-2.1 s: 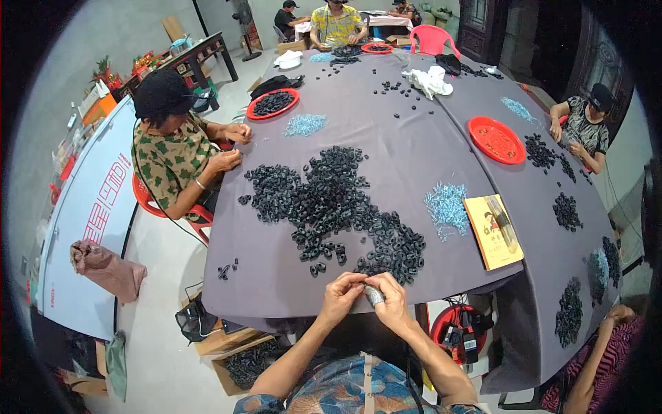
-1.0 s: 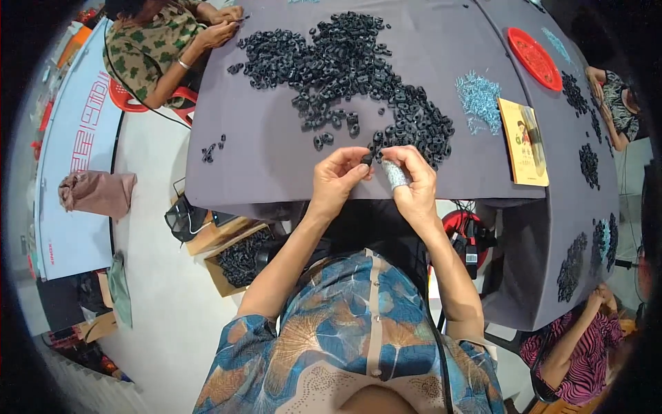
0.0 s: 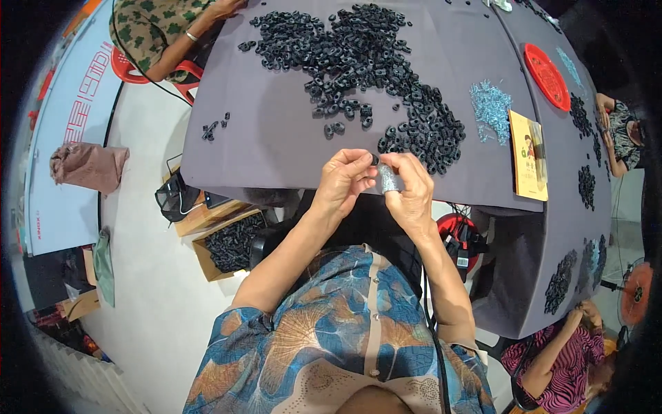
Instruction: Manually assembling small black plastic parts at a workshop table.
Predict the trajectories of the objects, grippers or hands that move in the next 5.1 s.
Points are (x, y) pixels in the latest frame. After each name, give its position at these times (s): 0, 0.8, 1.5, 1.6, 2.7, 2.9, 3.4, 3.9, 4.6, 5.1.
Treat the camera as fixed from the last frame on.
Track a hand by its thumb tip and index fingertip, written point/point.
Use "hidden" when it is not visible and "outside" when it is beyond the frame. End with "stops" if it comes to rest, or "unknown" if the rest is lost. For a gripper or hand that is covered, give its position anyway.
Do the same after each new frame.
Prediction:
black plastic shell: (373, 159) (359, 148) (361, 147) (361, 148) (364, 151) (364, 151) (364, 153) (364, 155) (362, 160) (361, 164)
left hand: (365, 154)/(364, 152) (351, 143)/(348, 142) (352, 143)/(351, 142) (352, 143)/(351, 142) (358, 146)/(357, 144) (359, 147)/(357, 144) (360, 151)/(358, 148) (360, 151)/(357, 147) (358, 155)/(358, 147) (356, 157)/(355, 151)
right hand: (394, 179)/(389, 159) (405, 113)/(400, 103) (381, 163)/(376, 148) (380, 165)/(375, 150) (377, 164)/(371, 153) (374, 163)/(370, 153) (375, 166)/(374, 154) (369, 167)/(372, 155) (355, 173)/(361, 154) (360, 170)/(361, 157)

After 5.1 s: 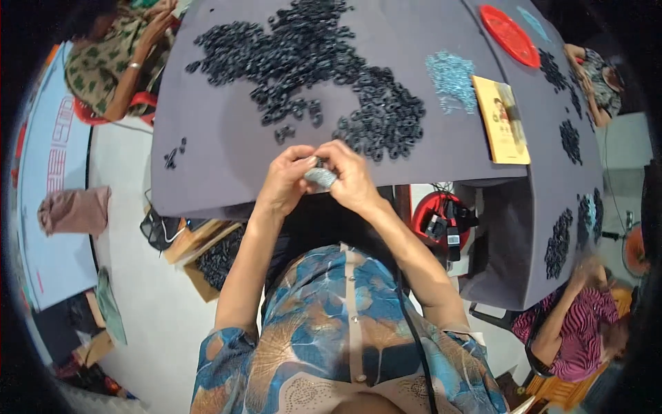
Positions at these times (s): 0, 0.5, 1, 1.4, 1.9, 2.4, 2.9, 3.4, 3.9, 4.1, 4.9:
left hand: (312, 156)/(312, 150) (305, 151)/(312, 149) (304, 150)/(313, 148) (299, 147)/(303, 147) (283, 107)/(282, 102) (269, 122)/(270, 118) (286, 102)/(286, 97) (295, 96)/(296, 92) (317, 87)/(313, 83) (296, 91)/(294, 88) (304, 101)/(303, 93)
right hand: (318, 168)/(317, 156) (448, 125)/(446, 116) (466, 114)/(461, 105) (470, 119)/(470, 111) (367, 161)/(359, 146) (358, 162)/(352, 149) stops

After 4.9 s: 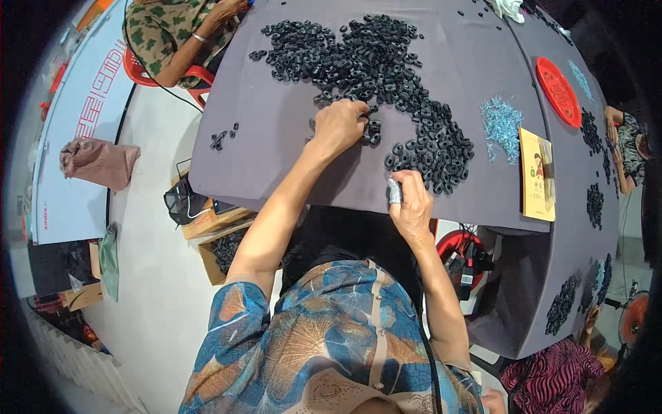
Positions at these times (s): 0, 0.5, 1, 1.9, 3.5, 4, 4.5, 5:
black plastic shell: hidden hidden (367, 172) (348, 157) (351, 155) (352, 159) (354, 162) (353, 165)
left hand: (363, 118)/(364, 110) (365, 138)/(361, 128) (366, 179)/(365, 170) (348, 163)/(347, 157) (348, 161)/(351, 150) (349, 158)/(356, 151) (350, 159)/(353, 152) (352, 166)/(354, 154)
right hand: (400, 189)/(397, 176) (401, 190)/(398, 178) (388, 185)/(382, 170) (371, 157)/(359, 142) (368, 161)/(365, 152) (363, 171)/(361, 158) (364, 172)/(363, 160) (364, 181)/(365, 164)

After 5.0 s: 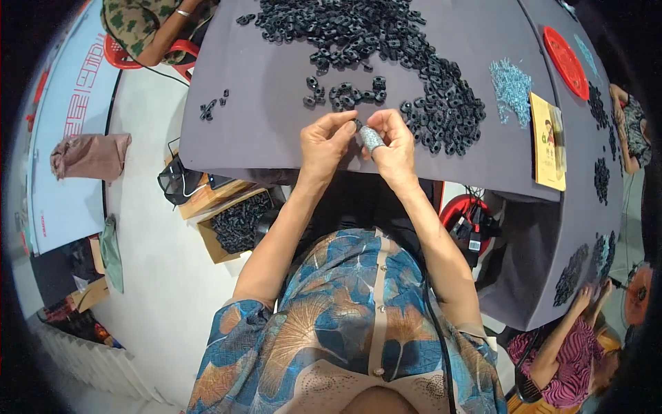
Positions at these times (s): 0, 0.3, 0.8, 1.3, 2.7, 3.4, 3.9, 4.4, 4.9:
black plastic shell: (357, 124) (355, 123) (354, 125) (354, 132) (336, 126) hidden hidden (258, 120) (258, 120)
left hand: (356, 125)/(357, 113) (351, 123)/(352, 113) (350, 122)/(354, 113) (350, 126)/(353, 112) (329, 116)/(342, 114) (286, 111)/(294, 104) (281, 111)/(283, 102) (308, 108)/(310, 97) (312, 114)/(313, 103)
right hand: (369, 142)/(369, 123) (364, 138)/(364, 122) (364, 137)/(362, 124) (347, 146)/(348, 124) (518, 129)/(514, 112) (522, 128)/(520, 114) (505, 137)/(505, 126) (496, 143)/(495, 131) (493, 144)/(492, 128)

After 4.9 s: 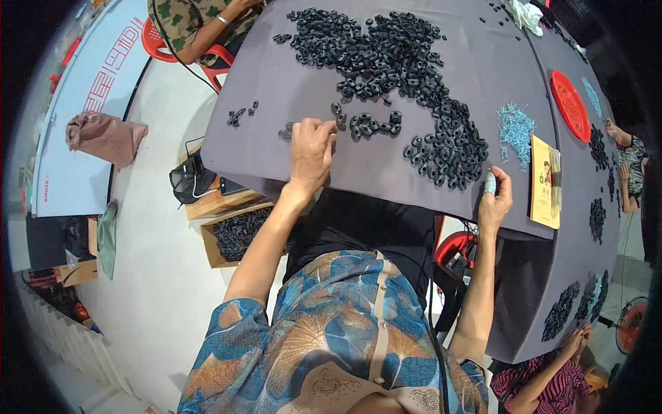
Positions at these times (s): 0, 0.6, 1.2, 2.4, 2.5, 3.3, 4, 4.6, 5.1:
black plastic shell: hidden (363, 151) (376, 166) (354, 144) (354, 146) (355, 143) (366, 145) stops
small black plastic insert: hidden hidden hidden hidden hidden (383, 133) (377, 153) (376, 154) hidden
left hand: (333, 138)/(336, 128) (364, 157)/(368, 147) (377, 173)/(378, 161) (351, 141)/(357, 138) (350, 142)/(356, 138) (349, 139)/(354, 133) (359, 142)/(361, 136) stops
right hand: (493, 183)/(494, 168) (419, 187)/(416, 174) (402, 181)/(392, 166) (386, 140)/(385, 132) (392, 129)/(391, 121) (395, 139)/(388, 130) (382, 163)/(378, 154) (382, 167)/(375, 145) (375, 155)/(375, 147)

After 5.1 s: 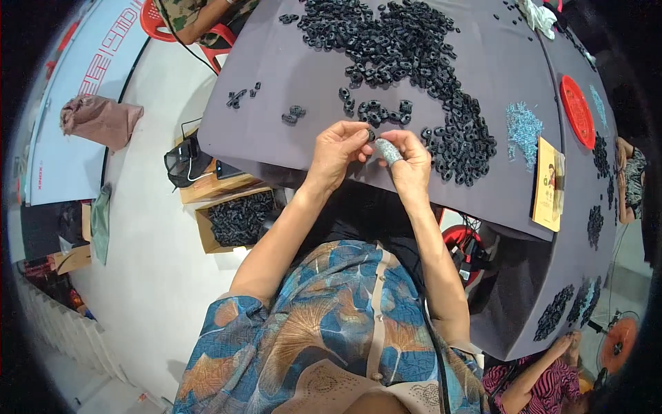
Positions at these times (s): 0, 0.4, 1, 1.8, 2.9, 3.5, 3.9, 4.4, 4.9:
black plastic shell: (371, 135) (372, 135) (372, 136) (371, 140) (371, 145) (377, 147) hidden hidden hidden
left hand: (365, 130)/(366, 126) (366, 130)/(368, 127) (367, 133)/(368, 129) (368, 140)/(370, 133) (369, 141)/(368, 127) (372, 141)/(371, 130) (323, 123)/(323, 120) (298, 116)/(295, 108) (310, 119)/(305, 107)
right hand: (382, 144)/(382, 135) (383, 149)/(379, 138) (379, 147)/(383, 137) (378, 154)/(384, 145) (367, 157)/(369, 137) (369, 152)/(370, 138) (369, 159)/(371, 139) (371, 161)/(369, 146) (377, 164)/(370, 147)

